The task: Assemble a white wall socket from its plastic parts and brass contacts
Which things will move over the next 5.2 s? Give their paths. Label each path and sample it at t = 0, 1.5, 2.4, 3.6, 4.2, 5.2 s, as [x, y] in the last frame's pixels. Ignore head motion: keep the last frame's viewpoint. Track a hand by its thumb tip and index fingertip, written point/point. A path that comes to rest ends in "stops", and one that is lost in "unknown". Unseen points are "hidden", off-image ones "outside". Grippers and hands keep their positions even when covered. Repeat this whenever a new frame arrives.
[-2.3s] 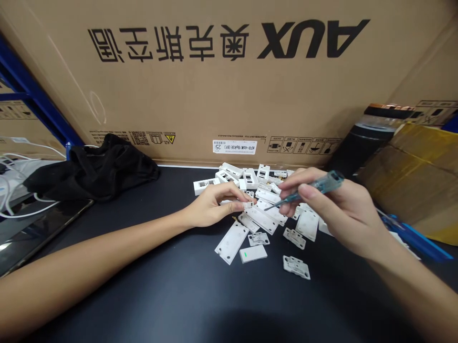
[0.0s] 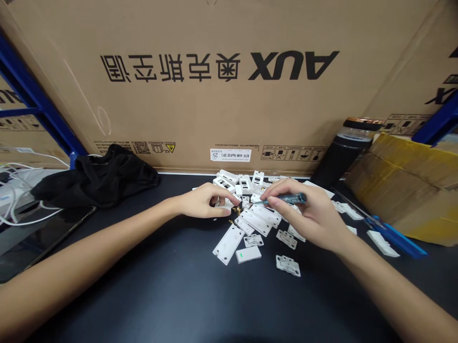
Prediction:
blue transparent screwdriver: [285, 200] [273, 216] [288, 234] [272, 222] [276, 221] [274, 224]
small white contact holder: [228, 205] [220, 205] [208, 224] [205, 229] stops
small white slotted insert: [288, 266] [288, 266] [273, 253] [281, 260] stops
left hand: [230, 212]/[239, 205] [232, 211]/[230, 215] [208, 238]/[218, 224] [225, 212]/[229, 216] [235, 219]/[237, 215] [230, 213]/[221, 210]
right hand: [269, 199]/[268, 201] [269, 218]/[266, 222] [279, 263]/[273, 248] [268, 226]/[270, 231] [278, 222]/[264, 223] [283, 225]/[274, 228]

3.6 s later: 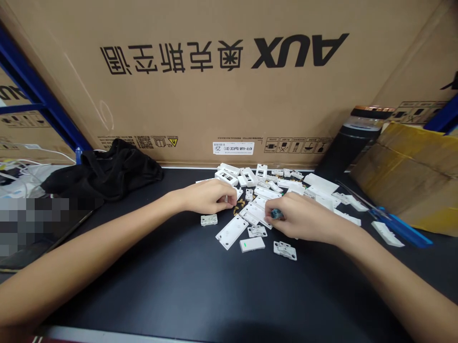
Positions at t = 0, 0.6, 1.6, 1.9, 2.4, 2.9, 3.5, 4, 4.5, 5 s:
narrow white cover plate: [237, 193] hidden [226, 197] [223, 198] hidden hidden hidden [213, 201] [213, 201] [238, 198]
left hand: [229, 204]/[233, 208] [239, 211]/[241, 207] [234, 205]/[224, 203] [230, 200]/[232, 197] [235, 200]/[233, 197] [235, 195]/[250, 196] [241, 201]/[236, 198] [217, 178]/[220, 173] [229, 181]/[222, 175] [243, 200]/[232, 197]
right hand: [272, 217]/[274, 222] [282, 213]/[268, 214] [287, 216]/[278, 219] [289, 218]/[279, 223] [284, 220]/[272, 226] [276, 209]/[276, 212] [274, 209]/[280, 214] [284, 210]/[283, 215] [276, 209]/[278, 214] [276, 210]/[278, 215]

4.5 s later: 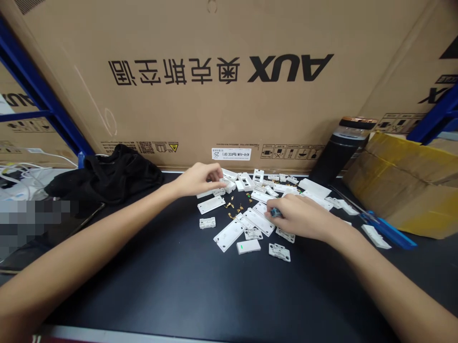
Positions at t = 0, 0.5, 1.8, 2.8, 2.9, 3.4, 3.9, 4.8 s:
blue transparent screwdriver: [275, 212] [275, 214] [286, 190] [298, 186] [304, 182] [302, 186] [288, 227] [276, 243]
white socket housing: [226, 184] [228, 181] [211, 163] [204, 176] [198, 177] [197, 181] [202, 248] [219, 243]
narrow white cover plate: [211, 204] [235, 201] [215, 207] [215, 207] [215, 207] [215, 207] [215, 207] hidden
left hand: [227, 185]/[220, 179] [239, 204]/[230, 201] [218, 169]/[212, 167] [207, 189]/[195, 185] [200, 183]/[190, 183] [198, 184]/[192, 184] [203, 263]/[195, 245] [224, 254]/[221, 226]
right hand: [271, 212]/[273, 216] [271, 213]/[273, 217] [288, 201]/[285, 198] [294, 188]/[295, 186] [303, 187]/[307, 189] [295, 191]/[301, 194] [276, 224]/[281, 223] [263, 242]/[269, 236]

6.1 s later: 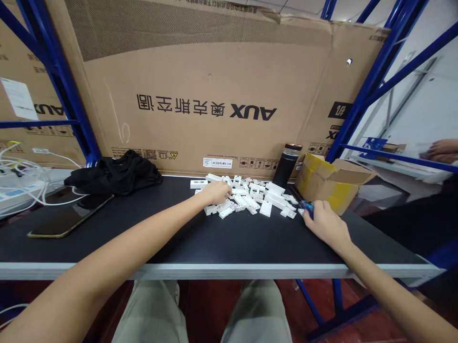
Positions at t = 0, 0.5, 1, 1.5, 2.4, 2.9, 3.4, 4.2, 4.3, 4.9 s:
blue transparent screwdriver: [308, 208] [306, 207] [305, 205] [300, 208] [304, 205] [279, 212] [276, 199] [272, 183] [273, 184] [276, 187]
left hand: [233, 196]/[232, 191] [229, 187]/[227, 183] [227, 180]/[225, 177] [225, 182]/[225, 179] [230, 199]/[227, 192] [225, 225]/[225, 199] [229, 213]/[227, 201] [237, 185]/[234, 182] [241, 183]/[236, 181] [251, 194]/[248, 194]
right hand: [305, 207]/[312, 210] [304, 209]/[308, 211] [304, 209]/[307, 211] [297, 211]/[301, 214] [303, 206]/[307, 210] [270, 213]/[276, 206] [266, 206]/[275, 207] [269, 186]/[272, 186] [269, 187]/[272, 186] [272, 189]/[275, 191]

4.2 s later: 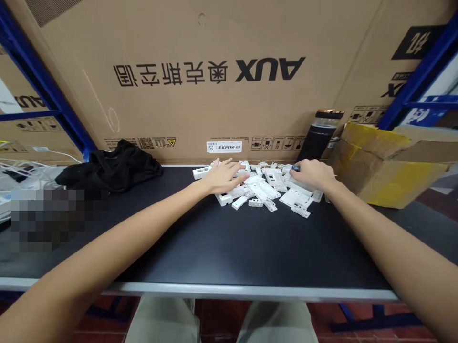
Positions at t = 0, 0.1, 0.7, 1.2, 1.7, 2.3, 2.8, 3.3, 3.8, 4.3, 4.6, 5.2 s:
blue transparent screwdriver: [296, 169] [297, 170] [302, 173] [305, 178] [305, 173] [285, 180] [290, 180] [332, 189] [309, 186] [321, 190] [316, 191] [300, 191]
wide white back plate: [291, 198] [291, 198] [291, 198] [290, 197] [287, 195] [284, 191] [284, 191] [284, 191] [283, 202] [287, 213] [287, 213] [280, 211]
long white socket shell: hidden hidden [303, 196] [302, 190] [282, 172] stops
left hand: [249, 175]/[245, 170] [254, 172]/[248, 168] [269, 187]/[265, 186] [319, 260]/[321, 234] [305, 244]/[311, 235] [302, 237]/[306, 232] [299, 233]/[303, 229] [238, 210]/[242, 208] [240, 209]/[245, 212] [221, 191]/[217, 186] [199, 171]/[188, 177] [203, 177]/[196, 178]
right hand: [292, 172]/[296, 171] [292, 174]/[295, 172] [297, 176]/[300, 179] [297, 184]/[300, 186] [295, 176]/[301, 180] [276, 182]/[274, 180] [287, 181]/[286, 185] [323, 216]/[310, 203] [294, 202]/[299, 202] [309, 205]/[308, 203] [305, 204]/[305, 202] [284, 206]/[292, 205]

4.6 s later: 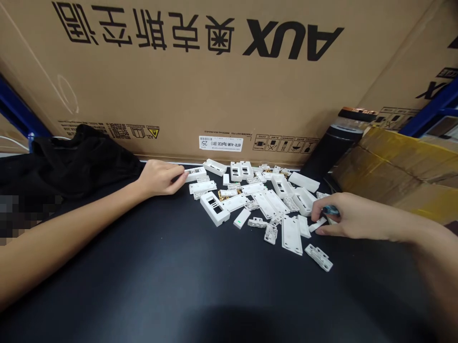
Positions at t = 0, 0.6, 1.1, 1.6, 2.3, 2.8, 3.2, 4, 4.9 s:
blue transparent screwdriver: [330, 212] [315, 215] [300, 210] [299, 209] [295, 211] [326, 203] [330, 210] [339, 224] [316, 208]
long white back plate: hidden hidden hidden [272, 202] [272, 203] [286, 193] [285, 218] [281, 287] [286, 293]
wide white back plate: [291, 234] [285, 234] [281, 237] [281, 237] [281, 237] [286, 233] [289, 222] [297, 224] hidden
left hand: [187, 175]/[172, 182] [192, 182]/[183, 182] [192, 182]/[177, 191] [249, 262]/[256, 256] [249, 260]/[257, 253] [287, 319]/[293, 281] [295, 296]/[302, 256] [269, 258]/[275, 245] [300, 241]/[297, 215]
right hand: [316, 227]/[315, 222] [293, 232]/[302, 230] [285, 214]/[280, 217] [288, 212]/[283, 215] [285, 215]/[278, 217] [290, 200]/[290, 202] unknown

